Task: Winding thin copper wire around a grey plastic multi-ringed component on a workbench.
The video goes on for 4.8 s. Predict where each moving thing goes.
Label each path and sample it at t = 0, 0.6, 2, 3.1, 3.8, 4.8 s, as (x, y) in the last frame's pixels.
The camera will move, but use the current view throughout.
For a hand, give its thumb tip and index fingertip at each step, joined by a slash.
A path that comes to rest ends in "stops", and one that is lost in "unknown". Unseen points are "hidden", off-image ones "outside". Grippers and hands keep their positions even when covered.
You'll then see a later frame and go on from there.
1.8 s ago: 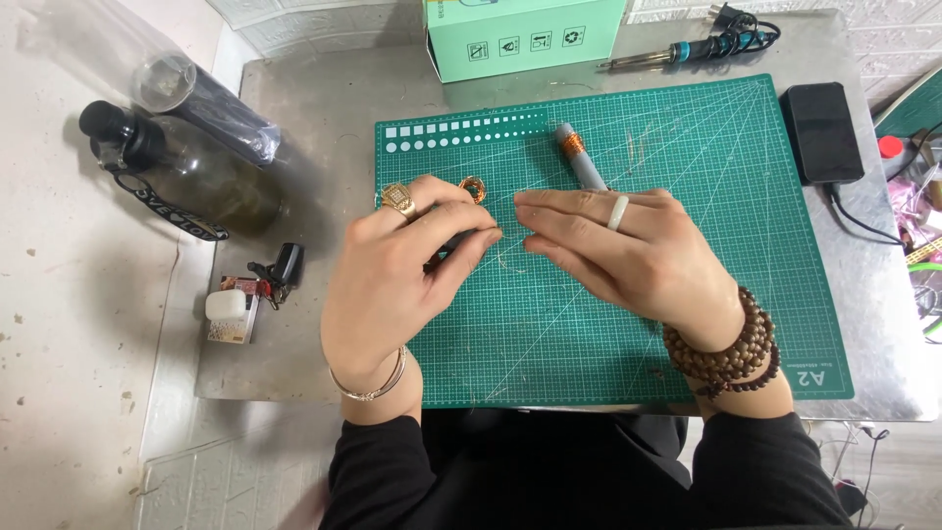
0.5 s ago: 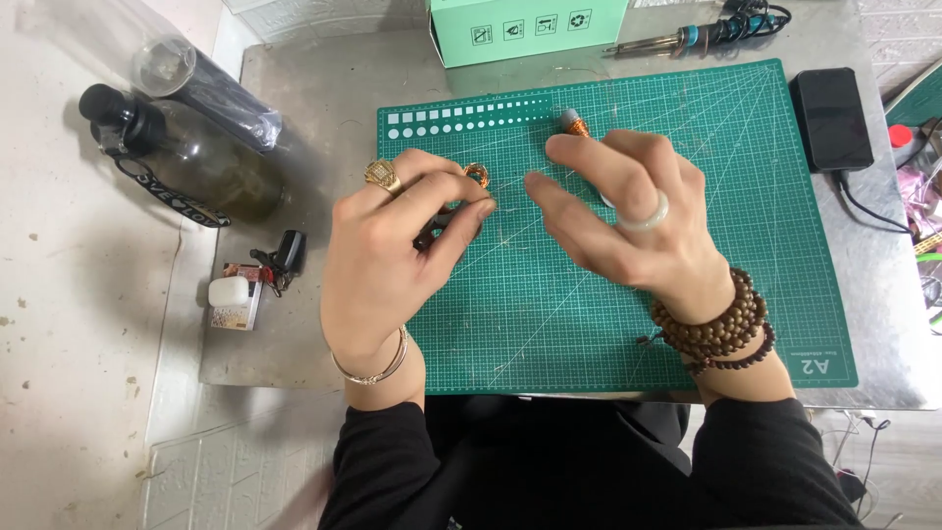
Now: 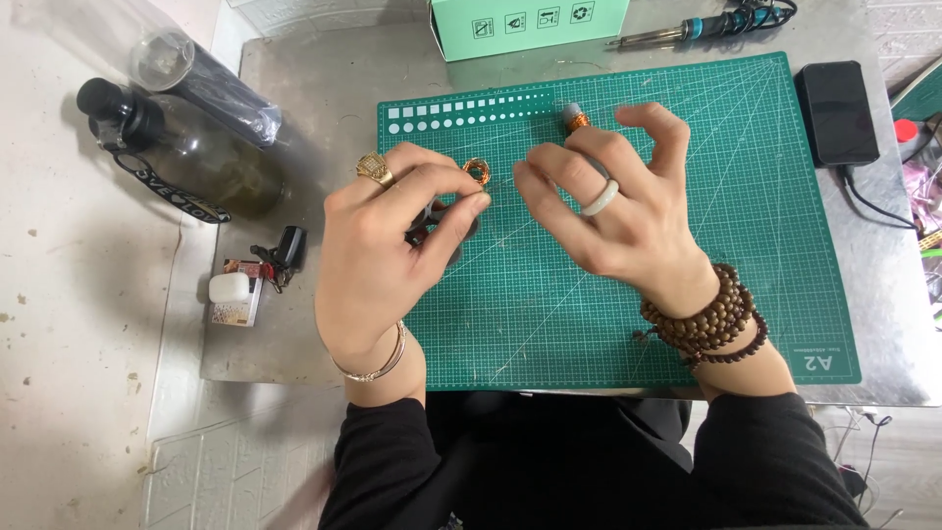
grey plastic multi-ring component: (430, 221) (418, 207) (440, 217) (463, 200) (451, 223) (461, 199)
thin copper wire: (503, 184) (506, 179) (511, 193) (512, 179) (511, 210) (505, 193)
left hand: (480, 189)/(473, 191) (456, 167)/(454, 175) (483, 182)/(480, 187) (504, 169)/(496, 183) (505, 208)/(499, 207) (499, 187)/(489, 189)
right hand: (543, 148)/(523, 168) (589, 232)/(580, 235) (701, 84)/(703, 4) (515, 187)/(505, 132) (514, 209)/(520, 209) (520, 178)/(534, 176)

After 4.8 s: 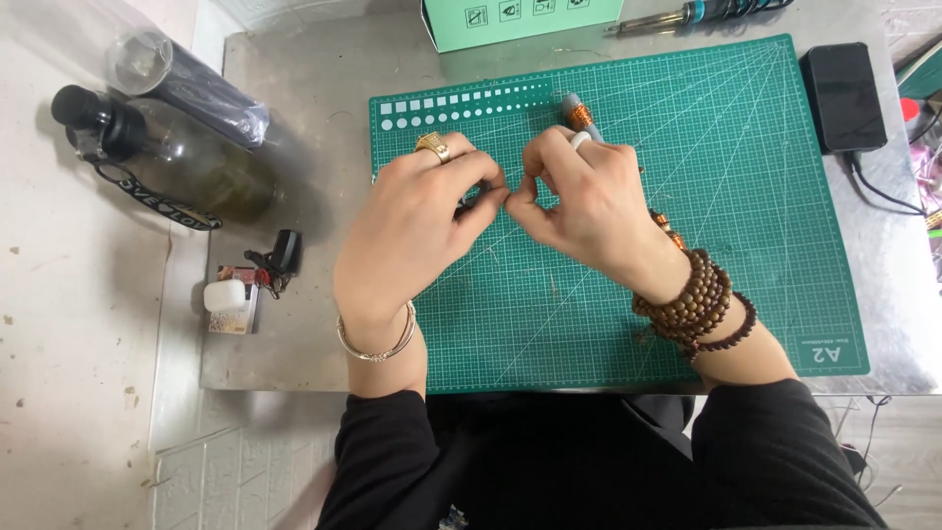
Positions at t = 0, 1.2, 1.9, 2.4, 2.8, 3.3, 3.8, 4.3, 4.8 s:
grey plastic multi-ring component: (462, 203) (421, 228) (411, 229) (431, 219) (478, 208) (503, 123) (494, 105) (534, 181) (522, 199)
thin copper wire: (508, 194) (536, 154) (549, 136) (511, 177) (529, 169) (508, 147) (502, 186) (558, 160) (556, 178)
left hand: (502, 189)/(491, 192) (465, 195)/(458, 208) (452, 196)/(444, 212) (476, 188)/(467, 198) (498, 156)/(521, 170) (485, 121)/(480, 78) (479, 120)/(485, 104) (516, 163)/(562, 126) (516, 162)/(547, 149)
right hand: (523, 178)/(537, 175) (636, 83)/(647, 89) (670, 56)/(679, 56) (555, 201)/(555, 98) (557, 166)/(539, 174) (520, 173)/(532, 207) (506, 216)/(499, 214) (572, 172)/(573, 169) (573, 170)/(567, 171)

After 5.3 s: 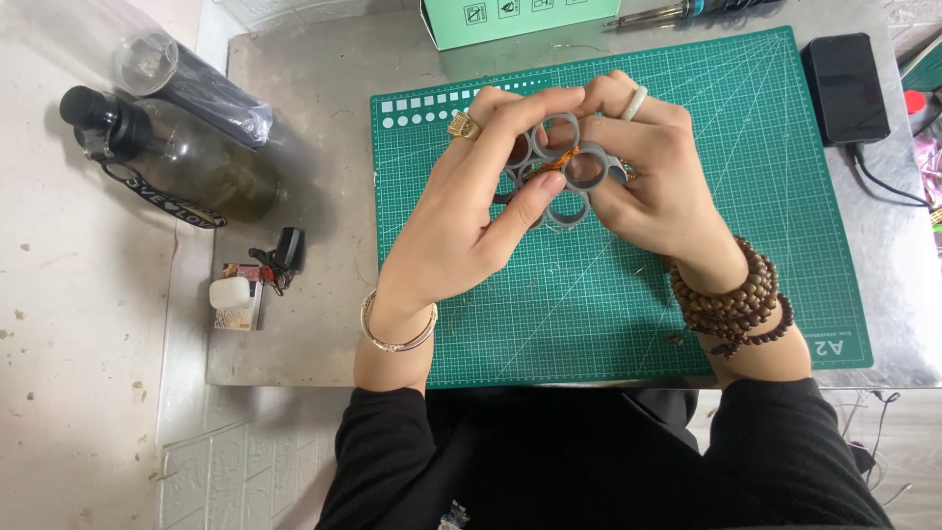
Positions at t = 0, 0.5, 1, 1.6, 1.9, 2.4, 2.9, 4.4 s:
grey plastic multi-ring component: (551, 171) (564, 191) (518, 150) (502, 153) (522, 144) (482, 190) (462, 184) (468, 193)
thin copper wire: (568, 156) (568, 179) (540, 163) (541, 166) (563, 161) (531, 201) (541, 194) (555, 155)
left hand: (558, 171)/(575, 101) (617, 238)/(609, 105) (521, 186)/(531, 87) (474, 154)/(468, 72) (501, 161)/(517, 69) (528, 209)/(510, 175) (505, 185)/(476, 173) (511, 186)/(508, 152)
right hand: (575, 142)/(552, 156) (562, 208)/(557, 189) (561, 168)/(552, 163) (554, 191)/(591, 145) (569, 174)/(586, 153) (530, 203)/(545, 203) (579, 168)/(583, 132) (568, 166)/(574, 165)

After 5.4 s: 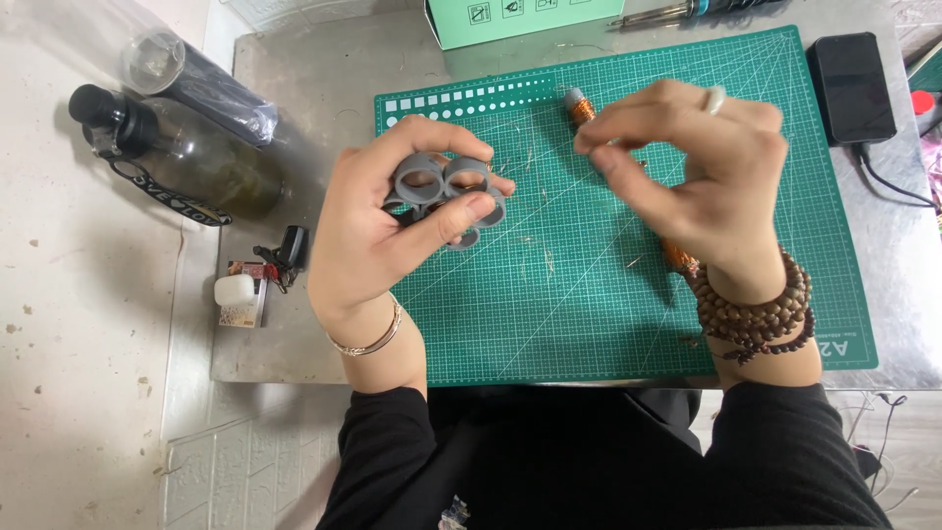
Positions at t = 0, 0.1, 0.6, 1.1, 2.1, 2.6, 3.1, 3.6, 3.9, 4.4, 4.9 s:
grey plastic multi-ring component: (446, 196) (438, 195) (434, 192) (446, 197) (419, 176) (428, 180) (436, 175) (405, 183) (426, 190) (506, 215) (443, 190)
thin copper wire: (545, 153) (545, 140) (581, 146) (544, 145) (547, 154) (546, 150) (546, 128) (520, 175) (517, 179) (565, 190) (562, 146)
left hand: (486, 191)/(483, 160) (481, 189)/(472, 160) (475, 184)/(467, 154) (486, 191)/(482, 162) (469, 158)/(457, 140) (471, 163)/(463, 145) (479, 161)/(475, 140) (455, 166)/(443, 146) (471, 178)/(466, 156) (554, 238)/(557, 212) (493, 190)/(485, 165)
right hand: (588, 136)/(589, 145) (628, 106)/(612, 108) (655, 117)/(645, 120) (681, 110)/(660, 102) (733, 55)/(728, 113) (728, 44)/(704, 78) (640, 128)/(629, 107) (583, 149)/(570, 167) (533, 181)/(543, 161) (570, 159)/(573, 141) (625, 121)/(648, 89)

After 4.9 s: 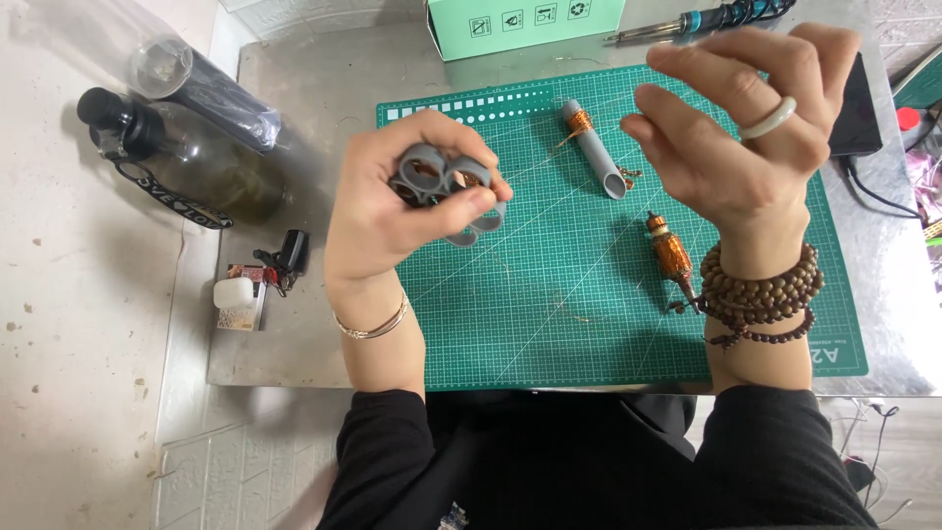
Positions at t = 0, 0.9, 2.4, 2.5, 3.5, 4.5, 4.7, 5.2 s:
grey plastic multi-ring component: (446, 188) (399, 186) (392, 194) (393, 195) (401, 200) (426, 193) (432, 190) (420, 179)
thin copper wire: (559, 149) (567, 156) (549, 136) (549, 135) (529, 155) (582, 196) (555, 187) (543, 139)
left hand: (494, 190)/(487, 166) (449, 174)/(436, 156) (439, 181)/(424, 160) (439, 181)/(424, 162) (451, 191)/(437, 172) (478, 187)/(468, 165) (481, 188)/(473, 164) (467, 168)/(454, 152)
right hand: (620, 125)/(641, 97) (773, 121)/(757, 163) (707, 106)/outside (739, 116)/outside (798, 133)/outside (920, 189)/(868, 221) (886, 108)/(829, 39) (832, 104)/outside

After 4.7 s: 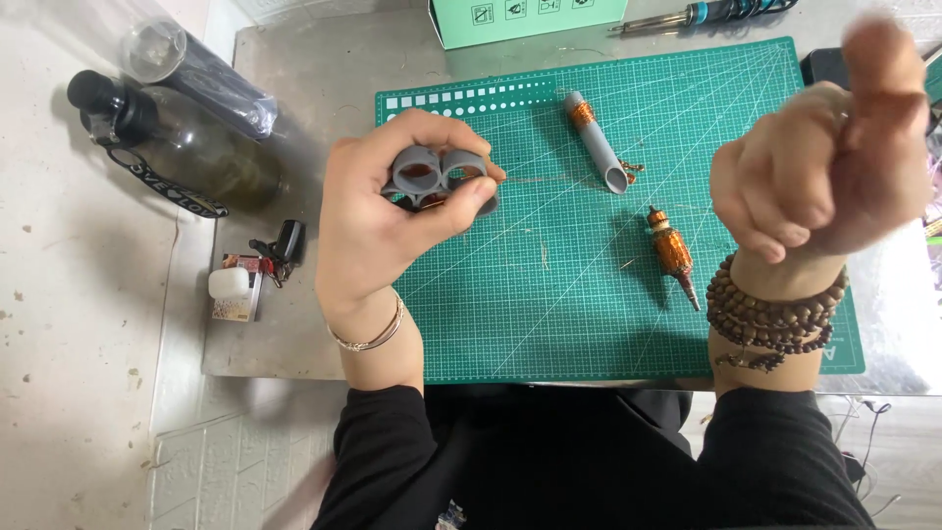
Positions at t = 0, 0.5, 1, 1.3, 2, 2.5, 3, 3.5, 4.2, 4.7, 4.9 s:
grey plastic multi-ring component: (439, 181) (425, 169) (413, 171) (394, 169) (340, 174) (387, 190) (410, 181) (461, 187) (460, 202) (465, 206) (456, 206)
thin copper wire: (567, 180) (553, 130) (545, 150) (544, 122) (539, 169) (570, 117) (533, 155) (510, 181) (517, 214) (516, 226) (521, 211)
left hand: (489, 179)/(481, 154) (474, 159)/(462, 142) (461, 158)/(452, 141) (437, 151)/(427, 138) (386, 155)/(363, 135) (436, 182)/(426, 163) (461, 180)/(450, 162) (501, 188)/(492, 172) (506, 210)/(497, 190) (501, 206)/(495, 187) (497, 204)/(488, 182)
right hand: (916, 103)/(862, 28) (853, 98)/outside (831, 72)/(881, 8) (648, 87)/(671, 5) (684, 177)/(682, 189) (687, 46)/(677, 68) (653, 129)/(636, 41) (517, 196)/(511, 163) (516, 215)/(530, 223) (540, 204)/(542, 208) (565, 182)/(562, 184)

